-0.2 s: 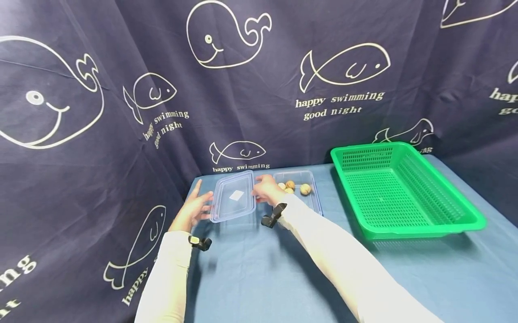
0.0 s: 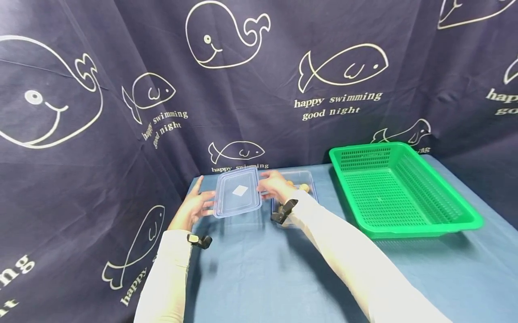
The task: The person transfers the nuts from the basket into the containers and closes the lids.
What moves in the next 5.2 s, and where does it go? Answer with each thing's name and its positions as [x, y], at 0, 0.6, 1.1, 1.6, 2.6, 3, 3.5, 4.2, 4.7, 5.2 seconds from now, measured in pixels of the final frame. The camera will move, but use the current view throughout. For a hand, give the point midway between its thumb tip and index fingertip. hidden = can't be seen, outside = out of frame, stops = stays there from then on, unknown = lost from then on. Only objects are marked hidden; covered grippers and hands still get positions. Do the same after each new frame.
clear plastic lid with blue rim: [238, 192] [264, 184] [284, 184] [292, 184] [291, 177] [290, 175] [291, 169] [293, 183] [293, 186] [293, 189]
left hand: [212, 185] [238, 180] [264, 182] [271, 183] [272, 177] [270, 173] [271, 180] [277, 186] [277, 188] [278, 191]
right hand: [264, 182] [290, 176] [313, 175] [322, 171] [323, 163] [324, 161] [324, 159] [319, 174] [319, 182] [315, 188]

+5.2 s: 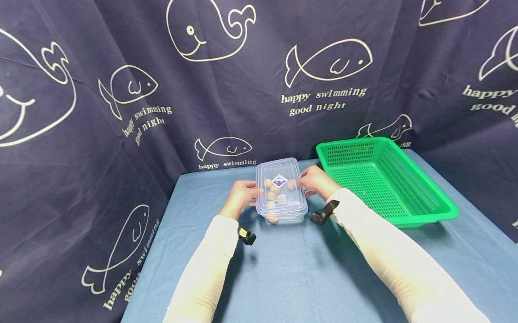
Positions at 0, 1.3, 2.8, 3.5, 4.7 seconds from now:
left hand: [266, 187] [270, 190] [262, 181] [257, 180] [260, 176]
right hand: [302, 183] [306, 190] [315, 176] [318, 177] [311, 172]

